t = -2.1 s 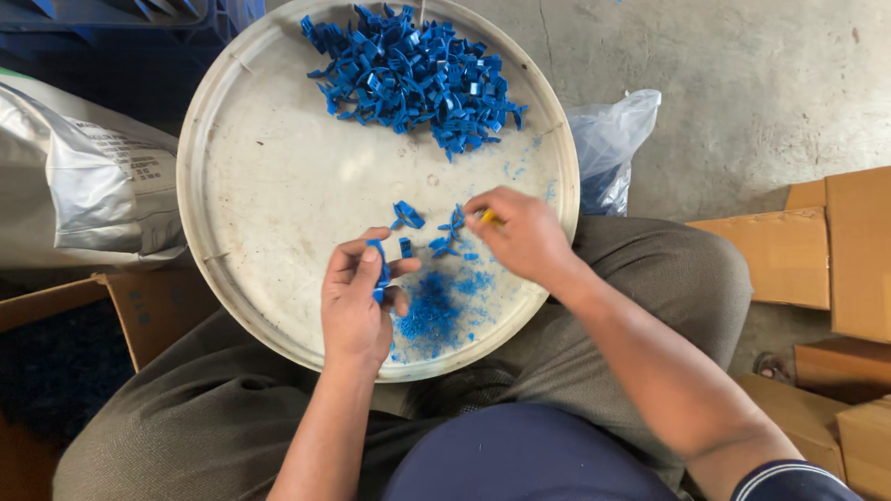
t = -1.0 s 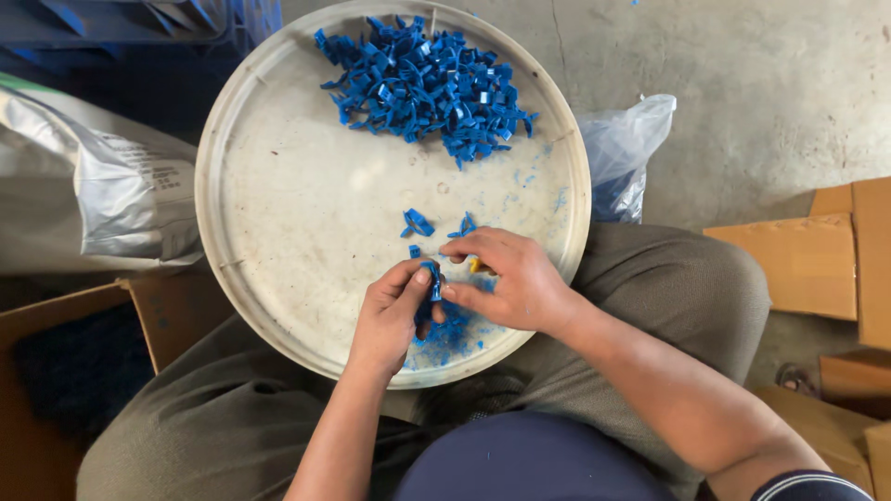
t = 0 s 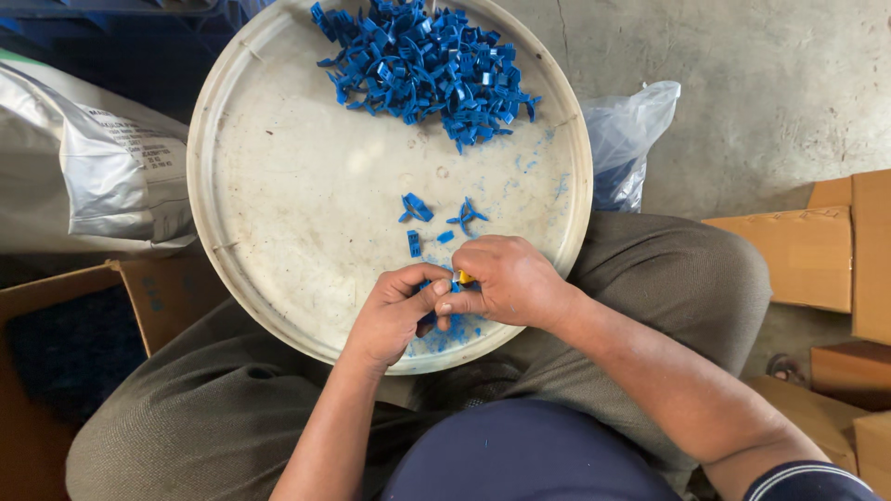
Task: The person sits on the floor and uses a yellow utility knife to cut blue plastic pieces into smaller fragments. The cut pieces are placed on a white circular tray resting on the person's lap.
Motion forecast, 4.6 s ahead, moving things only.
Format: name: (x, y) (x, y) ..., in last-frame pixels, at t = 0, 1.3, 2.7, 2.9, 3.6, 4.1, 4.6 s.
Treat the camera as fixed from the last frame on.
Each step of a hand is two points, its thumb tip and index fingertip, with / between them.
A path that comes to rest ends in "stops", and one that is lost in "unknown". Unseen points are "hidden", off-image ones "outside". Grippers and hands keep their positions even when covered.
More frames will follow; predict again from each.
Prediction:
yellow utility knife: (464, 278) (468, 255) (459, 272) (458, 272) (463, 282) (480, 245) (455, 260)
blue three-pronged plastic piece: (454, 287) (430, 266) (449, 284) (448, 285) (447, 281) (437, 270) (440, 264)
left hand: (445, 282)/(456, 289) (424, 260)/(436, 260) (437, 283)/(448, 286) (438, 284)/(449, 287) (436, 280)/(446, 282) (423, 265)/(434, 258) (429, 269)/(433, 260)
right hand: (440, 313)/(474, 279) (449, 289)/(455, 266) (433, 312)/(472, 277) (434, 311)/(473, 276) (433, 308)/(478, 285) (449, 253)/(452, 246) (431, 301)/(454, 256)

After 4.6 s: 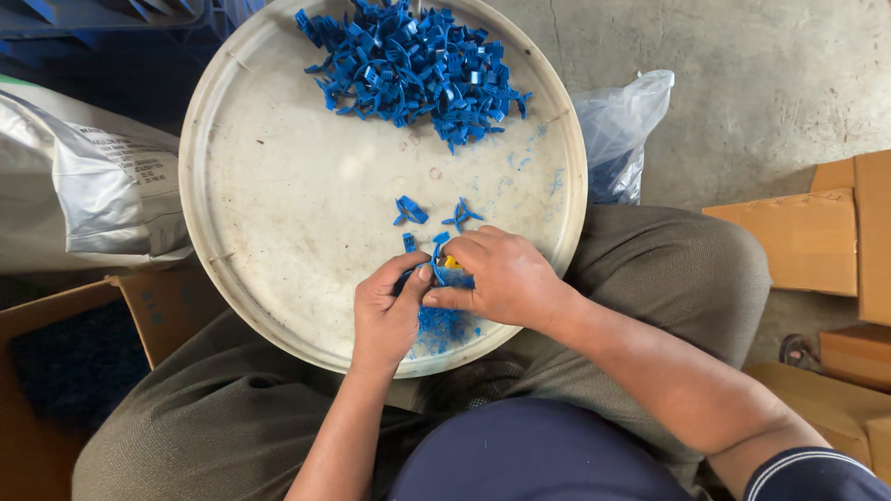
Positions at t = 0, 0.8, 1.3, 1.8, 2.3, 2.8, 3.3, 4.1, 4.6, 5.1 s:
yellow utility knife: (452, 262) (483, 272) (461, 254) (493, 246) (496, 245) (498, 247) (499, 243) (491, 248) (478, 249) (461, 264)
blue three-pronged plastic piece: (437, 266) (437, 270) (423, 261) (428, 263) (427, 261) (429, 263) (430, 264) (428, 262) (436, 264) (450, 278)
handful of blue plastic pieces: (412, 297) (402, 287) (392, 285) (398, 287) (398, 287) (400, 287) (400, 289) (395, 286) (409, 284) (414, 286)
left hand: (427, 271)/(431, 262) (430, 274)/(431, 266) (420, 267)/(419, 257) (423, 268)/(419, 259) (425, 267)/(418, 257) (426, 268)/(420, 261) (426, 269)/(419, 262) (422, 268)/(421, 259) (439, 277)/(439, 259) (439, 279)/(449, 280)
right hand: (429, 304)/(451, 257) (431, 306)/(470, 285) (433, 295)/(447, 251) (436, 291)/(449, 255) (437, 289)/(448, 248) (438, 290)/(456, 263) (441, 289)/(465, 272) (437, 292)/(442, 251) (446, 263)/(445, 260) (438, 304)/(463, 266)

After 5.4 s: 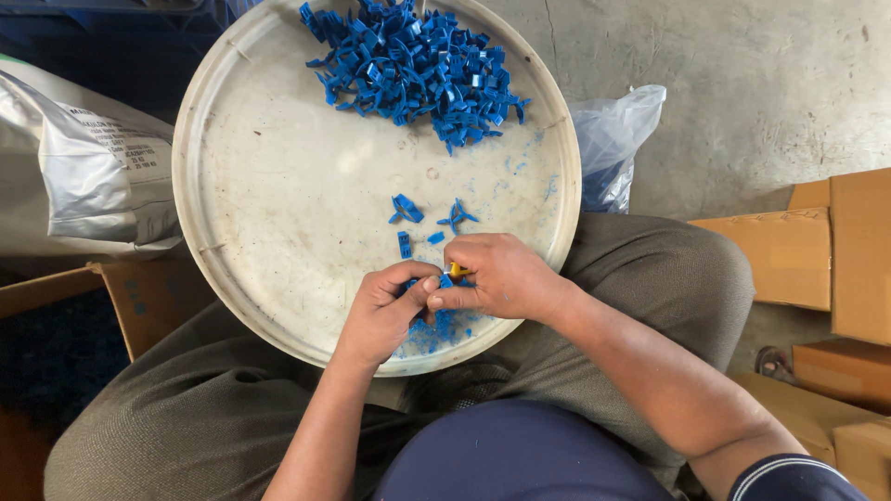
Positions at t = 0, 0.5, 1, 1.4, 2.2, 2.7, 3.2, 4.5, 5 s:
yellow utility knife: (457, 270) (455, 271) (456, 277) (461, 276) (414, 242) (486, 298) (465, 316) (466, 329) (467, 333)
blue three-pronged plastic piece: (445, 281) (445, 285) (443, 286) (426, 286) hidden hidden hidden hidden hidden
blue three-pronged plastic piece: (405, 245) (405, 245) (405, 245) (405, 245) (405, 245) (449, 296) (453, 320) (462, 330) (465, 336)
handful of blue plastic pieces: (411, 285) (411, 286) (409, 286) (394, 307) (358, 357) (422, 337) (420, 352) stops
left hand: (434, 281)/(443, 283) (433, 283)/(444, 288) (432, 283)/(441, 290) (423, 277)/(427, 279) (344, 304)/(335, 340) (449, 318)/(458, 307) (445, 330)/(456, 334) (444, 336)/(452, 344) (449, 342)/(457, 347)
right hand: (434, 306)/(463, 273) (432, 309)/(467, 277) (428, 307)/(463, 283) (436, 296)/(466, 277) (382, 249)/(392, 236) (457, 315)/(458, 305) (452, 364)/(470, 319) (442, 376)/(470, 330) (445, 378)/(476, 334)

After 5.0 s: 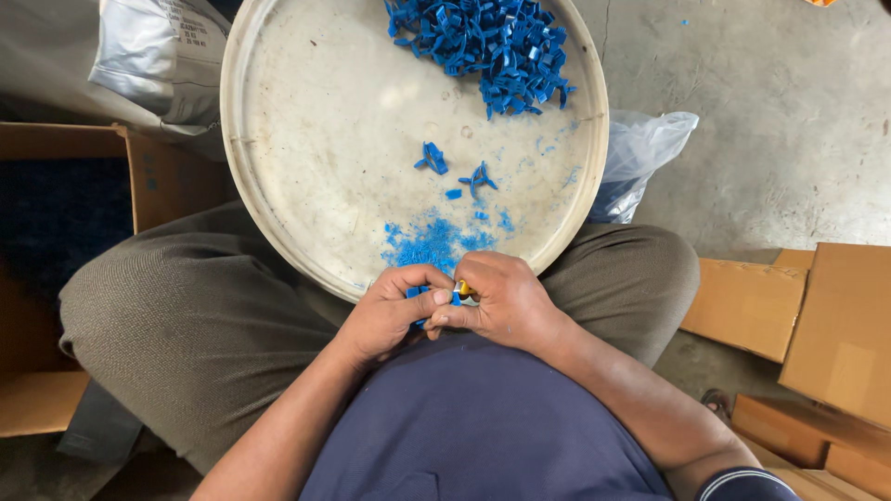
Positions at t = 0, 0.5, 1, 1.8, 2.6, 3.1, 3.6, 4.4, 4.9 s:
yellow utility knife: (464, 288) (466, 286) (468, 285) (467, 285) (471, 282) (470, 272) (468, 268) (462, 281) (473, 271)
blue three-pronged plastic piece: (455, 298) (462, 295) (463, 294) (463, 295) (453, 283) (442, 259) (459, 281) (453, 291) (446, 273)
handful of blue plastic pieces: (416, 301) (418, 299) (418, 299) (418, 297) (417, 291) (412, 273) (416, 286) (414, 295) (413, 282)
left hand: (444, 293)/(449, 301) (448, 290)/(455, 297) (450, 292)/(457, 299) (448, 290)/(454, 296) (443, 276)/(450, 283) (438, 256)/(449, 259) (444, 274)/(454, 282) (439, 284)/(449, 292) (438, 266)/(449, 271)
right hand: (434, 322)/(471, 292) (435, 321)/(473, 292) (437, 322)/(474, 294) (434, 319)/(473, 290) (439, 292)/(473, 285) (444, 280)/(456, 284) (437, 300)/(470, 268) (430, 313)/(474, 287) (444, 283)/(465, 276)

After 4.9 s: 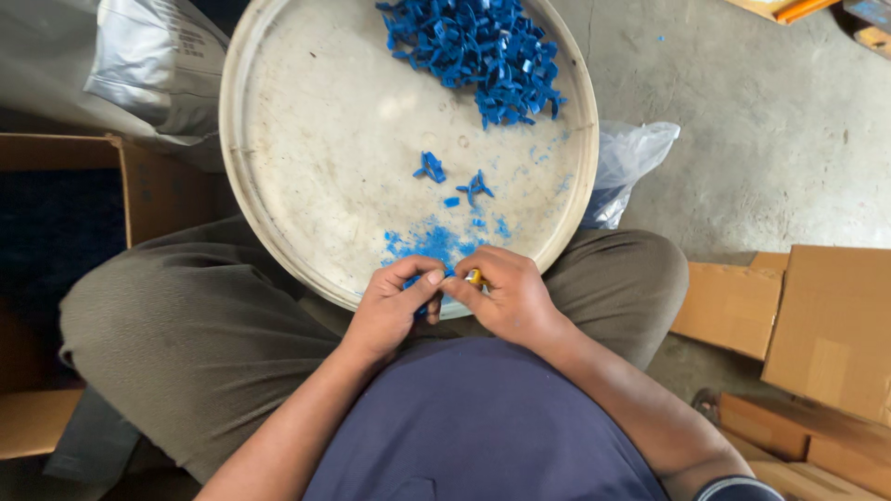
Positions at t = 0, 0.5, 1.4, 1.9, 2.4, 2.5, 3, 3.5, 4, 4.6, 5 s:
yellow utility knife: (475, 277) (479, 255) (461, 275) (484, 289) (497, 266) (498, 266) (502, 271) (473, 285) (468, 224) (495, 210) (469, 269)
blue three-pronged plastic piece: (444, 280) (440, 275) (450, 273) (443, 278) (436, 265) (435, 267) (437, 270) (430, 259) (402, 261) hidden hidden
blue three-pronged plastic piece: (433, 167) (433, 167) (433, 167) (433, 167) (433, 167) (433, 167) (433, 167) (433, 167) (433, 167) (450, 218) (440, 269)
handful of blue plastic pieces: (415, 289) (407, 278) (408, 290) (401, 288) (398, 285) (397, 287) (400, 290) (397, 278) (395, 271) (402, 271) (399, 284)
left hand: (439, 273)/(450, 278) (432, 270)/(440, 261) (438, 276)/(441, 267) (433, 273)/(436, 266) (428, 276)/(427, 266) (428, 276)/(426, 268) (428, 278)/(429, 269) (425, 270)/(427, 262) (376, 239)/(393, 227) (426, 253)/(437, 248) (433, 272)/(444, 269)
right hand: (446, 289)/(466, 283) (451, 283)/(459, 251) (431, 307)/(468, 280) (430, 311)/(470, 293) (431, 301)/(455, 265) (432, 301)/(456, 269) (436, 299)/(463, 282) (441, 296)/(455, 271) (449, 223)/(446, 205) (462, 223)/(463, 212) (445, 284)/(451, 267)

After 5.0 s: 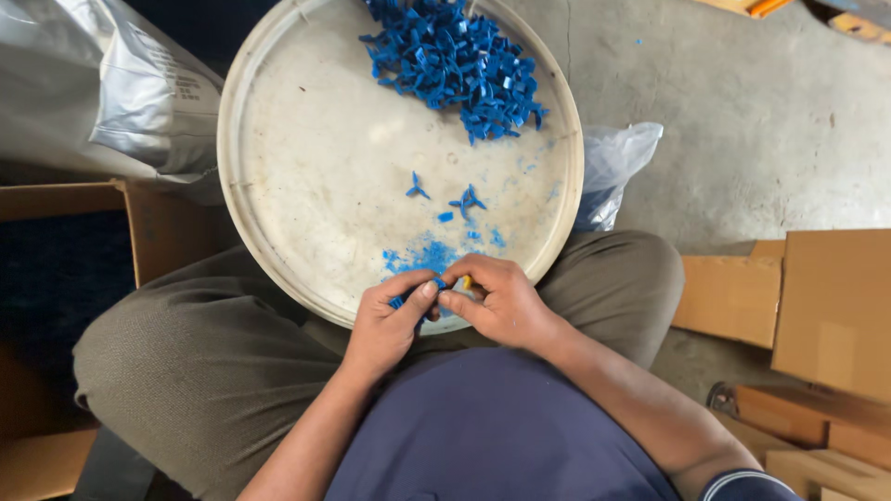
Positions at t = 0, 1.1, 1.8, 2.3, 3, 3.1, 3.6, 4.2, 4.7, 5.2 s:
yellow utility knife: (468, 283) (468, 306) (482, 272) (472, 282) (467, 302) (470, 304) (462, 305) (473, 296) (469, 276) (466, 292)
blue three-pronged plastic piece: (439, 284) (456, 311) (435, 285) (440, 288) (452, 305) (450, 303) (454, 313) (449, 297) (437, 284) (443, 291)
handful of blue plastic pieces: (400, 302) (413, 321) (408, 304) (409, 307) (404, 313) (404, 311) (409, 316) (402, 308) (392, 302) (398, 309)
left hand: (432, 288)/(443, 284) (446, 309)/(455, 319) (444, 303)/(443, 283) (435, 288)/(447, 291) (440, 304)/(447, 312) (440, 303)/(447, 310) (442, 309)/(452, 315) (436, 296)/(446, 298) (424, 287)/(434, 281) (433, 294)/(437, 286)
right hand: (445, 298)/(450, 282) (441, 334)/(476, 309) (457, 279)/(465, 284) (444, 312)/(461, 282) (440, 325)/(475, 302) (439, 323)/(473, 305) (436, 337)/(472, 310) (444, 309)/(461, 295) (449, 310)/(458, 271) (433, 323)/(461, 292)

